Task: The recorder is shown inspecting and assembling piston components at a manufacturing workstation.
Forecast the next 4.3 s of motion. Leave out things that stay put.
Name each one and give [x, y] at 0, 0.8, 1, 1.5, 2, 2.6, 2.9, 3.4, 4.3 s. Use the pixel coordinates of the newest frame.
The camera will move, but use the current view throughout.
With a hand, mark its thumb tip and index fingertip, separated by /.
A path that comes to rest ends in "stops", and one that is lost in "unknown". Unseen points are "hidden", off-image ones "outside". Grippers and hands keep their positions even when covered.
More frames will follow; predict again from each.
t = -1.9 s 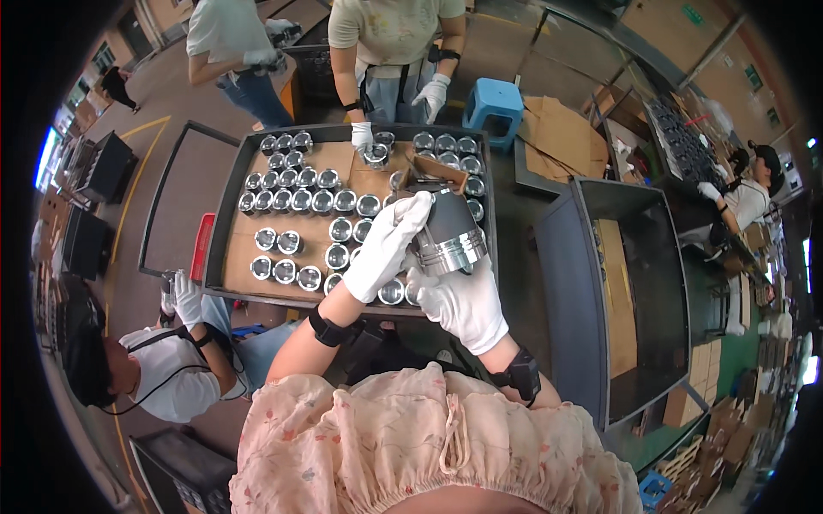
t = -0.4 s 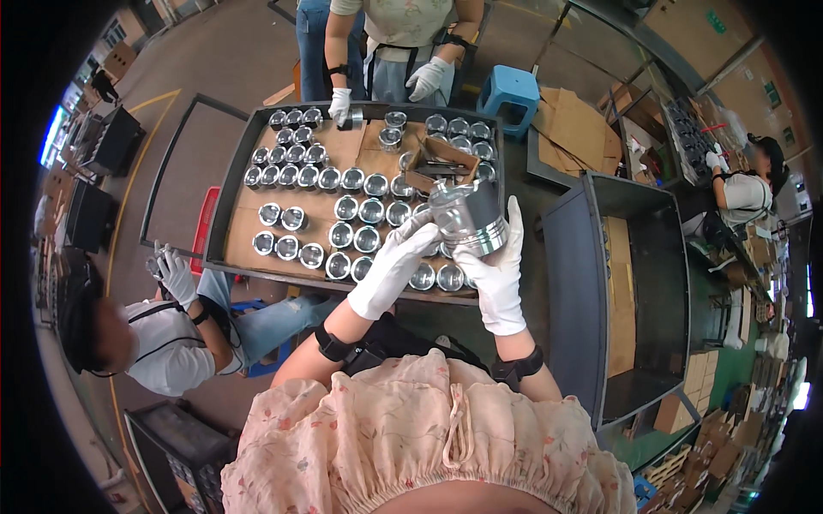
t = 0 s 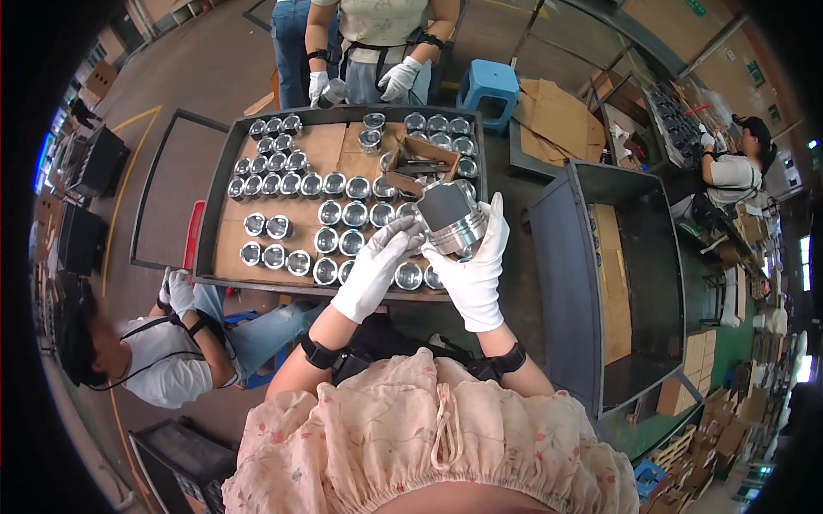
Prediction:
silver piston with dark skirt: [453, 217] [463, 252] [434, 251] [385, 253] [362, 236] [342, 239] [355, 247] [381, 245] [477, 264]
left hand: [404, 233]/[413, 218] [464, 274]/[441, 209] [435, 269]/[411, 214] [342, 277]/[318, 253] [328, 277]/[298, 233] [318, 217]/[325, 200] [349, 234]/[351, 220] [368, 230]/[370, 221] [483, 302]/[461, 239]
right hand: [432, 251]/[501, 196] [448, 251]/[434, 222] [448, 228]/[426, 217] [394, 225]/[361, 226] [354, 222]/[338, 214] [355, 213]/[332, 222] [362, 224]/[336, 234] [382, 226]/[366, 226] [451, 274]/[445, 253]

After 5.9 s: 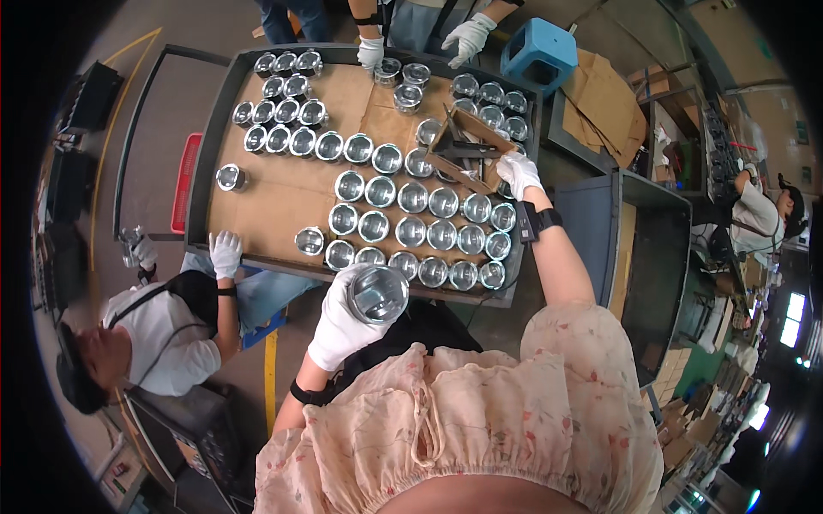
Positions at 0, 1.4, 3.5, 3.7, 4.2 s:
silver piston with dark skirt: [377, 294] [381, 264] [498, 347] [496, 347] [492, 326]
left hand: [395, 310]/[371, 269] [398, 289]/[367, 240] [501, 352]/[490, 321] [500, 349]/[491, 322] [491, 343]/[484, 306]
right hand: [501, 161]/[501, 149] [497, 153]/[497, 157] [516, 352]/[524, 347] [517, 341]/[523, 338] [607, 266]/[599, 252]

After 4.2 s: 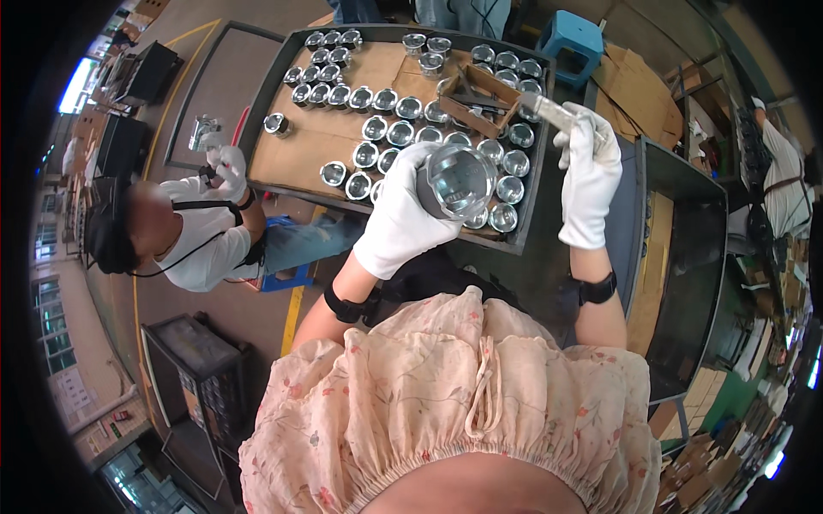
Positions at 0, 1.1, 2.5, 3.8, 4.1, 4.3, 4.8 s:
silver piston with dark skirt: [455, 182] [395, 229] [484, 254] [423, 219] [317, 150] [238, 124] [247, 140]
black marker pen: hidden hidden [525, 119] [527, 153] [513, 152] [513, 152] [494, 145]
left hand: [459, 210]/[442, 151] [361, 147]/[339, 124] [459, 271]/[482, 190] [370, 182]/[382, 192] [245, 127]/[254, 126] [217, 112]/[222, 112] [389, 169]/[400, 165]
right hand: [572, 119]/[563, 111] [494, 126]/[500, 120] [517, 81]/[523, 90] [497, 116]/[501, 133] [490, 117]/[491, 133] [486, 118]/[487, 133] [465, 113]/[465, 130]

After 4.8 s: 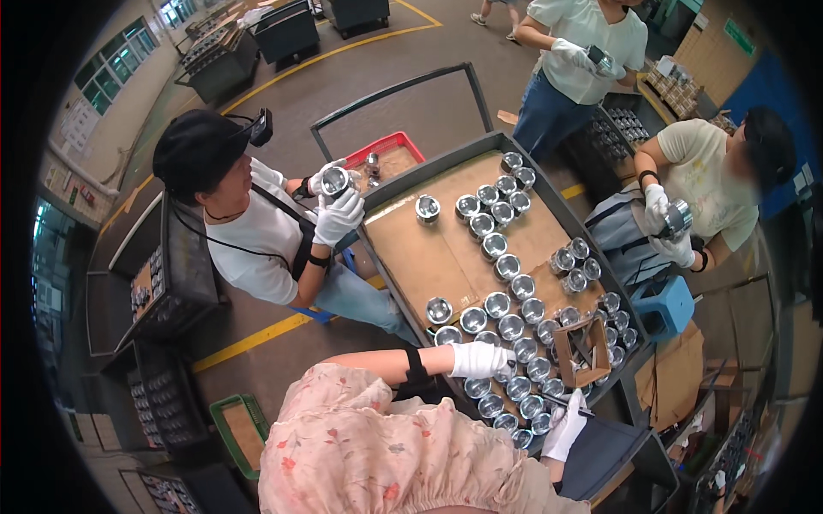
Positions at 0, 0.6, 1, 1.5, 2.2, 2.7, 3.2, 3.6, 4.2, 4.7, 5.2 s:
black marker pen: [567, 405] [557, 379] [541, 385] [545, 381] [571, 367] [589, 356] stops
left hand: [494, 372]/[503, 375] [511, 370]/[531, 385] [499, 394]/[497, 398] [517, 378]/[527, 376] [465, 366]/[459, 362] [454, 363]/[447, 358] [384, 376]/[379, 376] [390, 402]/[387, 398] [370, 424]/[370, 422] [412, 379]/[406, 376] [390, 372]/[386, 368]
right hand: [578, 392]/[567, 402] [583, 367]/[578, 373] [558, 370]/[548, 382] [570, 381]/[558, 387] [526, 416]/[517, 419] [550, 428]/[543, 429] [519, 451]/[518, 450] [510, 479]/[509, 476] [491, 480]/[490, 480] [524, 415]/[519, 415] [518, 410]/[515, 411]

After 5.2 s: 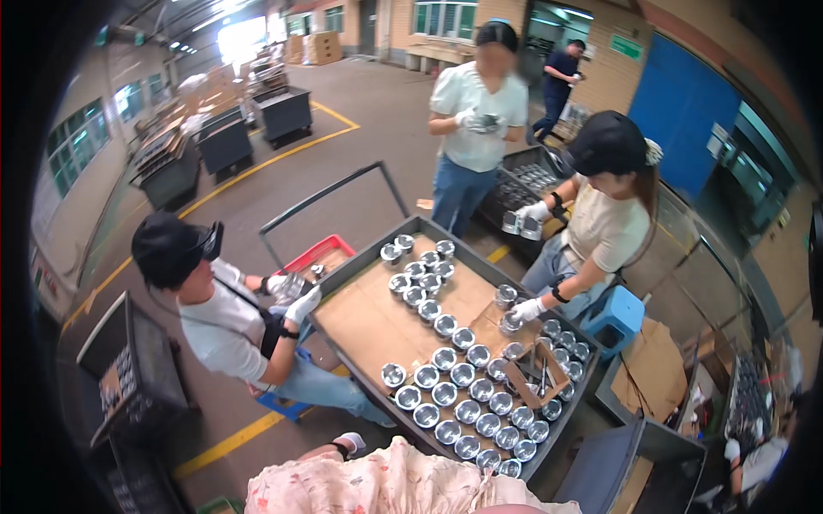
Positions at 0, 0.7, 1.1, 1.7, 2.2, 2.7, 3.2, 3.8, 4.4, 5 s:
silver piston with dark skirt: [427, 377] [427, 377] [427, 377] [427, 377] [430, 376] [428, 376] [491, 402] [560, 460] [571, 454] [578, 465]
left hand: [365, 448]/[361, 446] [363, 452]/[360, 450] [368, 440]/[361, 443] [393, 405]/[390, 405] [432, 386]/[429, 386] [429, 373]/[423, 379] [487, 409]/[499, 398] [531, 468]/[540, 460] [559, 435]/[568, 429] [575, 435]/[575, 423]
right hand: [499, 450]/[497, 452] [498, 463]/[496, 465] [504, 496]/[502, 497] outside outside outside [528, 443]/[521, 437] [569, 460]/[554, 438] [557, 472]/[598, 447] [592, 464]/[562, 445]

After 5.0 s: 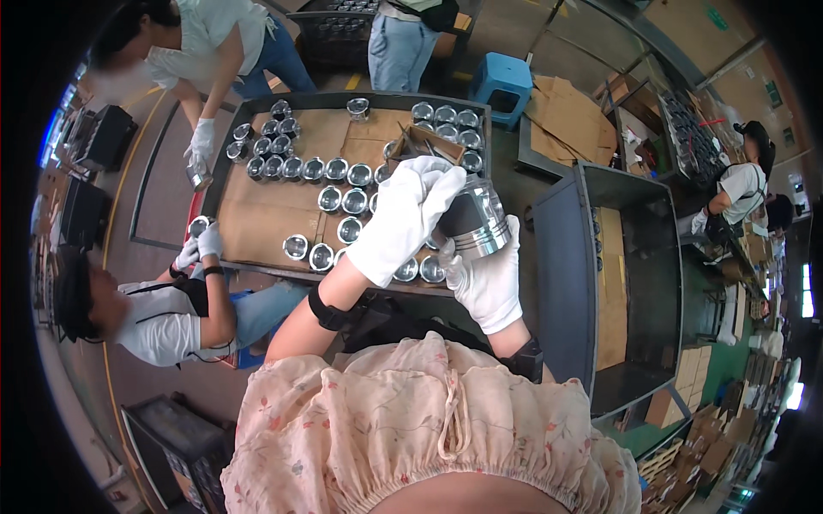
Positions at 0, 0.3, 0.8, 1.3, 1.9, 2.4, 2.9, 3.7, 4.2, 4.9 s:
silver piston with dark skirt: [473, 218] [467, 220] [450, 219] [453, 214] [465, 208] [459, 247] [448, 236] [292, 214] [304, 225] [290, 227]
left hand: [453, 185]/[449, 172] [437, 179]/[440, 174] [427, 184]/[446, 175] [411, 191]/[431, 186] [426, 224]/[430, 213] [467, 278]/[461, 197] [447, 260]/[433, 201] [301, 228]/[300, 224] [312, 244]/[316, 236] [291, 242]/[292, 233]
right hand: [515, 217]/[458, 207] [504, 230]/[473, 202] [453, 243]/[467, 199] [492, 223]/[450, 210] [445, 242]/[489, 203] [509, 210]/[477, 196] [462, 216]/[443, 206] [436, 259]/[430, 259] [446, 274]/[441, 272] unknown

